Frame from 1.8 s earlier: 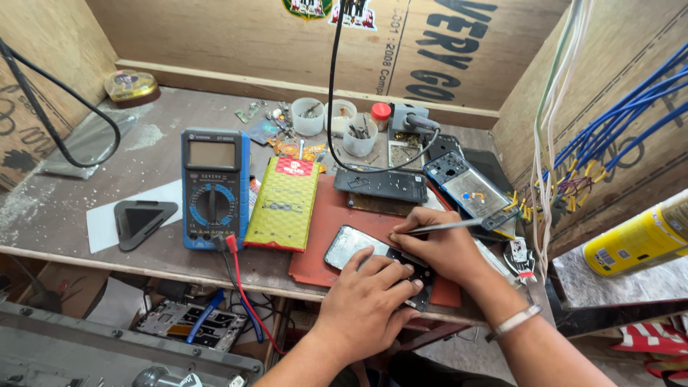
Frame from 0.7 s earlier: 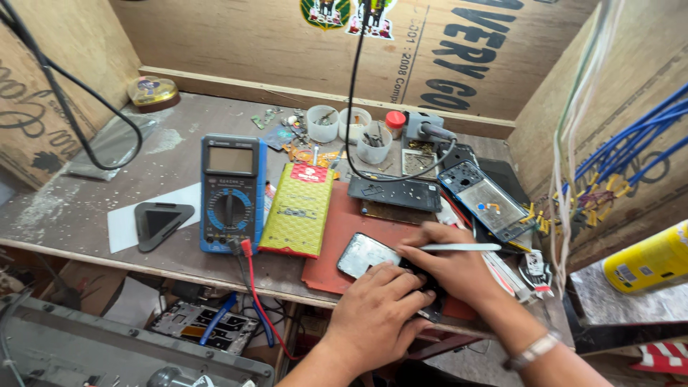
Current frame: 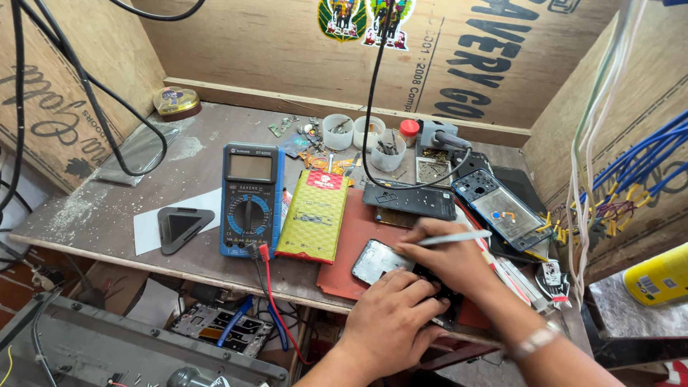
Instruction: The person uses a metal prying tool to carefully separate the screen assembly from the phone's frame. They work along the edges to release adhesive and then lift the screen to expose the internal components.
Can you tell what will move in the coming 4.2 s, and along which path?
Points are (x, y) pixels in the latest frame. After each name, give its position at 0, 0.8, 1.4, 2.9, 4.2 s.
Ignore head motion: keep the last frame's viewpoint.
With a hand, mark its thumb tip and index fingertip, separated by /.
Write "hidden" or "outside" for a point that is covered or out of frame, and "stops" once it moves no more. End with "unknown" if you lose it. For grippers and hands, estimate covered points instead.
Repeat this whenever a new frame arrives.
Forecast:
black and silver phone frame: (404, 283) (405, 284) (426, 321) (410, 289) (407, 293)
thin metal prying tool: (446, 239) (416, 228) outside (451, 258) (437, 256)
left hand: (439, 334)/(444, 306) (441, 338)/(444, 310) outside/(468, 361) (399, 310)/(400, 284) (399, 313)/(398, 289)
right hand: (399, 249)/(404, 247) (383, 243)/(389, 240) (556, 360)/(542, 355) (410, 256)/(408, 247) (397, 256)/(400, 248)

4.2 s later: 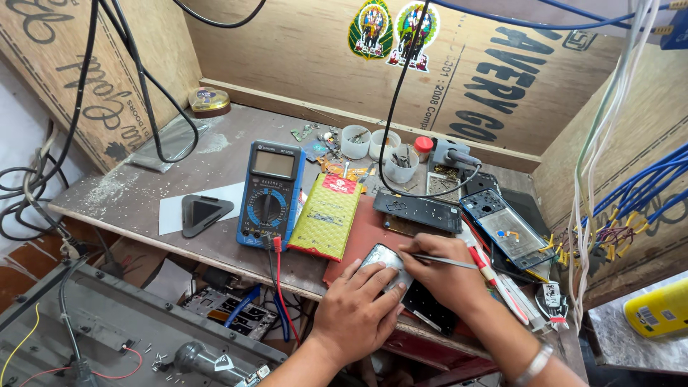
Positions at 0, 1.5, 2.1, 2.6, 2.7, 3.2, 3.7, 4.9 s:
thin metal prying tool: (441, 260) (454, 240) (471, 268) (465, 271) (474, 270) (461, 270) (452, 265) (477, 279)
right hand: (402, 257)/(406, 250) (412, 241)/(411, 239) (427, 265)/(431, 265) (428, 267)/(432, 265) (428, 266)/(433, 265) (426, 266)/(433, 265) (416, 256)/(419, 252) (433, 271)/(440, 270)

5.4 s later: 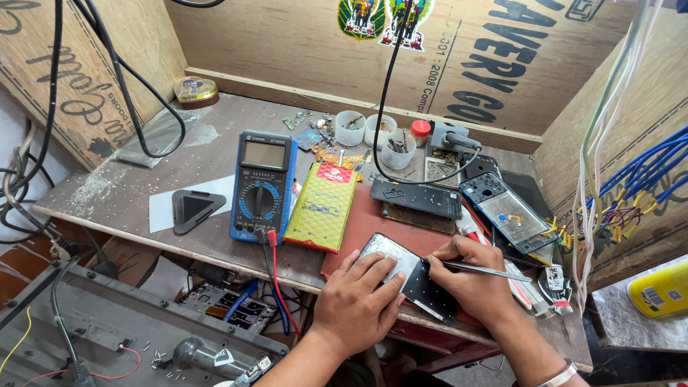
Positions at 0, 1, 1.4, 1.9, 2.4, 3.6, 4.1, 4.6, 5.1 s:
thin metal prying tool: (477, 269) (456, 262) (488, 258) (487, 274) (490, 278) (488, 277) (475, 262) (441, 237) (497, 261)
right hand: (432, 260)/(439, 260) (416, 252)/(421, 248) (435, 253)/(439, 252) (439, 264)/(446, 263) (443, 267)/(451, 266) (439, 265)/(447, 264) (430, 259)/(438, 259) (404, 242)/(412, 242) (444, 262)/(450, 262)

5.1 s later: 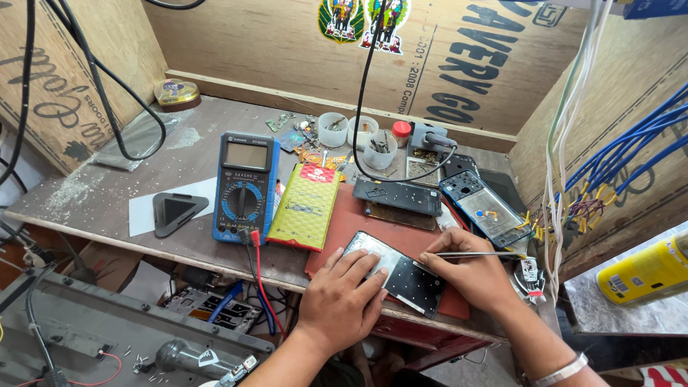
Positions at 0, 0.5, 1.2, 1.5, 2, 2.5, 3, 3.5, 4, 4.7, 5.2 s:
thin metal prying tool: (473, 254) (470, 255) (435, 241) (453, 250) (436, 244) (478, 248) (511, 267) (509, 277) (505, 270) (504, 274) (469, 254)
right hand: (423, 256)/(429, 256) (423, 260)/(428, 261) (398, 248)/(406, 246) (412, 257)/(426, 256) (395, 246)/(408, 246) (427, 244)/(431, 240) (459, 265)/(460, 264) (460, 278)/(460, 276) (459, 274)/(459, 270) (455, 277)/(458, 269) (429, 264)/(431, 257)

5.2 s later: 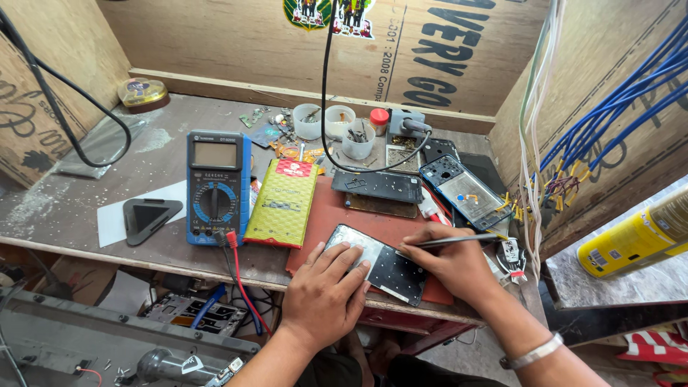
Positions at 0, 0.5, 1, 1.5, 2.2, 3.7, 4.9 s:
black and silver phone frame: (375, 266) (375, 263) (375, 264) (373, 264) (369, 265) (434, 317) (405, 283)
thin metal prying tool: (448, 241) (429, 230) (430, 227) (385, 209) (366, 206) (556, 349) (505, 341)
left hand: (365, 284)/(365, 263) (366, 283)/(365, 263) (364, 283)/(364, 261) (364, 284)/(363, 262) (360, 288)/(359, 265) (404, 334)/(420, 322) (424, 359)/(372, 274)
right hand: (409, 253)/(411, 246) (395, 245)/(397, 240) (388, 239)/(388, 234) (359, 228)/(361, 225) (343, 226)/(343, 221) (551, 345)/(532, 322) (443, 321)/(454, 289)

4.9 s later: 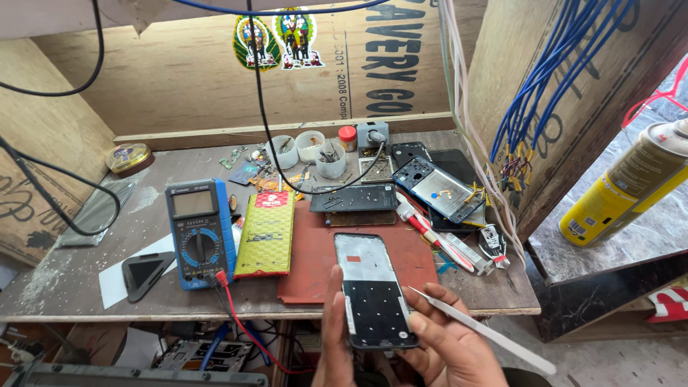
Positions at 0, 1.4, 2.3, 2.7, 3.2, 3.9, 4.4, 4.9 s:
black and silver phone frame: (373, 290) (346, 287) (353, 303) (349, 302) (348, 303) (347, 301) (347, 300) (344, 293)
thin metal prying tool: (482, 328) (448, 290) (430, 287) (442, 294) (430, 302) (433, 298) (427, 301) (422, 297)
left hand: (391, 360)/(330, 290) (387, 303)/(334, 265) (388, 312)/(344, 291) (387, 311)/(341, 290) (385, 311)/(339, 291) (384, 310)/(337, 289) (383, 309)/(338, 290) (381, 298)/(333, 280)
right hand: (420, 320)/(429, 287) (409, 275)/(406, 273) (397, 280)/(400, 275) (402, 276)/(406, 275) (394, 283)/(400, 279) (395, 281)/(400, 279) (392, 282)/(398, 280) (392, 274)/(396, 272)

